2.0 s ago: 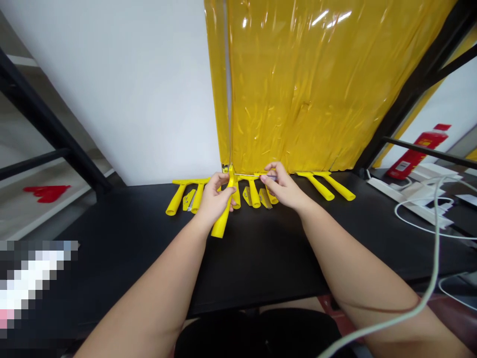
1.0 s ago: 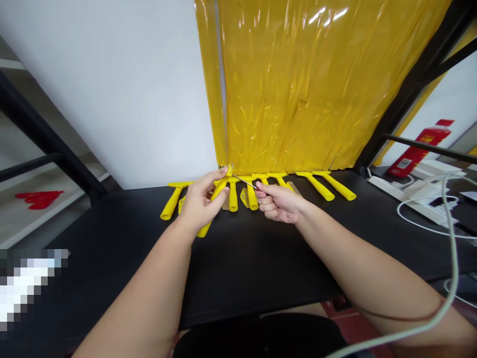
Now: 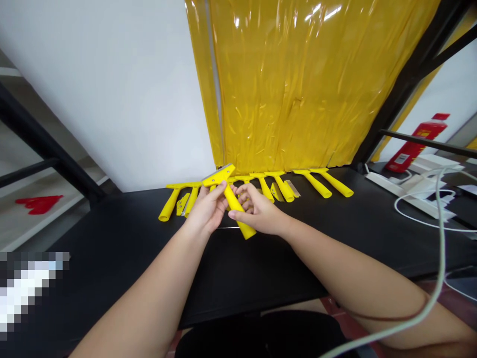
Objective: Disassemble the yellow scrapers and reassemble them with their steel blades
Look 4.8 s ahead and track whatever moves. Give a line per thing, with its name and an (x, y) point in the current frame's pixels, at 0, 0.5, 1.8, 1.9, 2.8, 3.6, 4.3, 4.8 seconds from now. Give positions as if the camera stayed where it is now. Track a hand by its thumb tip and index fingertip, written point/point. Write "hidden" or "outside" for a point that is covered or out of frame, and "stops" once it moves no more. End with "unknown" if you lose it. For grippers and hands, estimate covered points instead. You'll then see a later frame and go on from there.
yellow scraper: (233, 200) (291, 180) (298, 181) hidden hidden (304, 187) stops
yellow scraper handle: (282, 186) (282, 186) (282, 186) (282, 186) (269, 178) (239, 199) (237, 205) (234, 201)
yellow blade clamp plate: (289, 189) (289, 189) (289, 189) (289, 189) hidden (288, 185) (290, 222) (254, 223)
steel scraper blade: (294, 188) (294, 188) (294, 188) (294, 188) hidden hidden (298, 226) (260, 222)
left hand: (230, 182)/(220, 179) (238, 193)/(226, 185) (241, 196)/(234, 193) (241, 197)/(234, 192) (241, 196)/(238, 190) (242, 215)/(233, 215) (236, 228)/(232, 221) (237, 218)/(229, 216)
right hand: (229, 216)/(235, 198) (289, 181)/(291, 182) (292, 180)/(297, 177) (287, 179)/(292, 178) (270, 180)/(271, 179) (289, 187)/(291, 186) (291, 221)/(291, 222) (271, 232)/(266, 232)

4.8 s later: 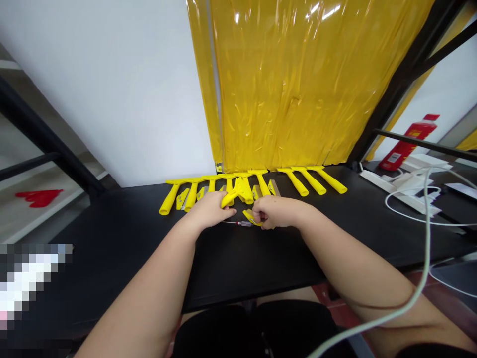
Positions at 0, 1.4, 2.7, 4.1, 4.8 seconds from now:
yellow blade clamp plate: (251, 217) (250, 217) (256, 216) (287, 226) (287, 226)
steel scraper blade: (256, 216) (255, 215) (252, 209) (255, 210) (257, 201)
left hand: (235, 212)/(227, 210) (234, 213)/(227, 210) (235, 211)/(228, 210) (240, 205)/(231, 202) (237, 203)/(229, 200)
right hand: (267, 226)/(263, 225) (263, 225)/(255, 220) (267, 214)/(258, 212) (266, 215)/(262, 209) (262, 205)/(256, 203)

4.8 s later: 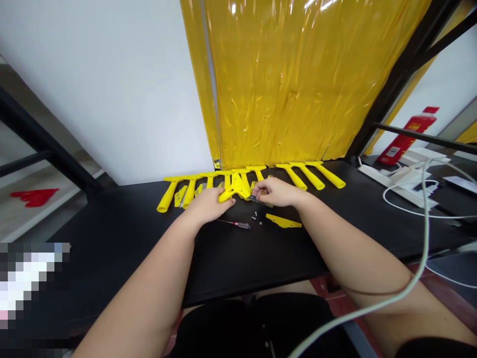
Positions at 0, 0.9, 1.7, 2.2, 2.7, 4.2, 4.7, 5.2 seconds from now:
yellow scraper handle: (229, 194) (229, 194) (232, 196) (232, 196) (231, 197) (238, 204) stops
yellow blade clamp plate: (284, 222) (284, 222) (284, 222) (284, 222) (284, 222) (284, 222) (282, 221) (266, 193)
steel scraper blade: (255, 197) (254, 180) (251, 184) (250, 189) (251, 184) (253, 197) stops
left hand: (235, 200)/(228, 197) (235, 199)/(226, 201) (236, 203)/(228, 202) (236, 202)/(227, 202) (235, 201)/(226, 199) (239, 207)/(254, 198) (238, 206)/(250, 195) (238, 208)/(245, 190)
right hand: (260, 201)/(254, 199) (257, 191)/(256, 182) (251, 191)/(253, 186) (247, 195)/(251, 188) (254, 186)/(254, 179) (264, 209)/(270, 199) (280, 232)/(271, 215) (262, 185)/(264, 179)

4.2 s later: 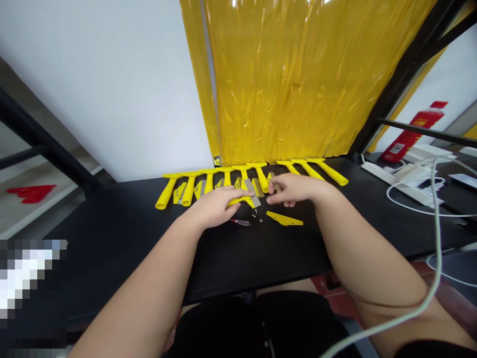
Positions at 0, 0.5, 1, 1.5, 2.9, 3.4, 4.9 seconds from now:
yellow blade clamp plate: (285, 219) (282, 218) (266, 190) (253, 195) (250, 191) (244, 186) (243, 192)
left hand: (239, 204)/(254, 195) (237, 203)/(250, 192) (238, 205)/(245, 187) (240, 205)/(249, 193) (238, 200)/(247, 195) (234, 197)/(245, 187) (233, 201)/(240, 192)
right hand: (264, 206)/(270, 196) (280, 230)/(272, 212) (262, 182)/(264, 176) (250, 187)/(258, 179) (249, 188)/(254, 181) (254, 199)/(259, 202) (268, 223)/(265, 224)

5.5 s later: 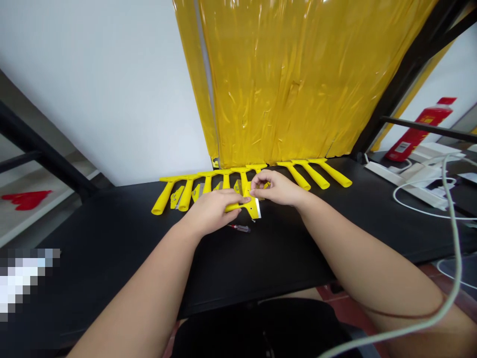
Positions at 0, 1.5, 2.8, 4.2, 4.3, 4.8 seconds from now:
yellow scraper handle: (236, 206) (225, 196) (230, 196) (244, 199) stops
yellow blade clamp plate: (252, 205) (237, 187) (244, 187) (254, 195) stops
steel scraper blade: (258, 207) (243, 186) (249, 182) (258, 192) stops
left hand: (239, 209)/(250, 203) (228, 198)/(234, 189) (235, 199)/(240, 191) (244, 205)/(254, 202) stops
right hand: (251, 194)/(253, 192) (251, 228)/(245, 228) (245, 201)/(254, 185) (254, 209)/(254, 195) (252, 202)/(256, 196) (251, 196)/(257, 195)

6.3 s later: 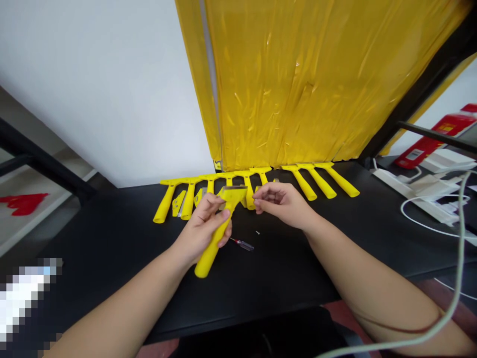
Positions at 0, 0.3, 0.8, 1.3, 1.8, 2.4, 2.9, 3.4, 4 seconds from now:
small screwdriver: (239, 243) (239, 243) (239, 243) (239, 243) (239, 243) (239, 243) (236, 249) (263, 189) (260, 189)
yellow scraper handle: (219, 228) (217, 229) (219, 237) (218, 236) (220, 238) (229, 224) (212, 224) stops
yellow blade clamp plate: (234, 195) (232, 193) (235, 198) (237, 200) (236, 201) (244, 208) (227, 195) (218, 189) (220, 189)
steel scraper blade: (236, 187) (233, 185) (236, 189) (240, 193) (239, 193) (249, 204) (230, 189) (219, 180) (221, 182)
left hand: (229, 211)/(222, 207) (228, 207)/(219, 199) (233, 213)/(224, 206) (231, 213)/(224, 206) (237, 215)/(226, 209) (240, 228)/(236, 225) (227, 209)/(217, 205) (221, 202)/(208, 198) (222, 202)/(209, 197)
right hand: (253, 204)/(255, 201) (251, 203)/(251, 202) (250, 206)/(251, 204) (247, 209)/(257, 198) (248, 204)/(248, 205) (245, 198)/(247, 211) (241, 255)/(244, 252) (265, 195)/(270, 189) (262, 196)/(266, 190)

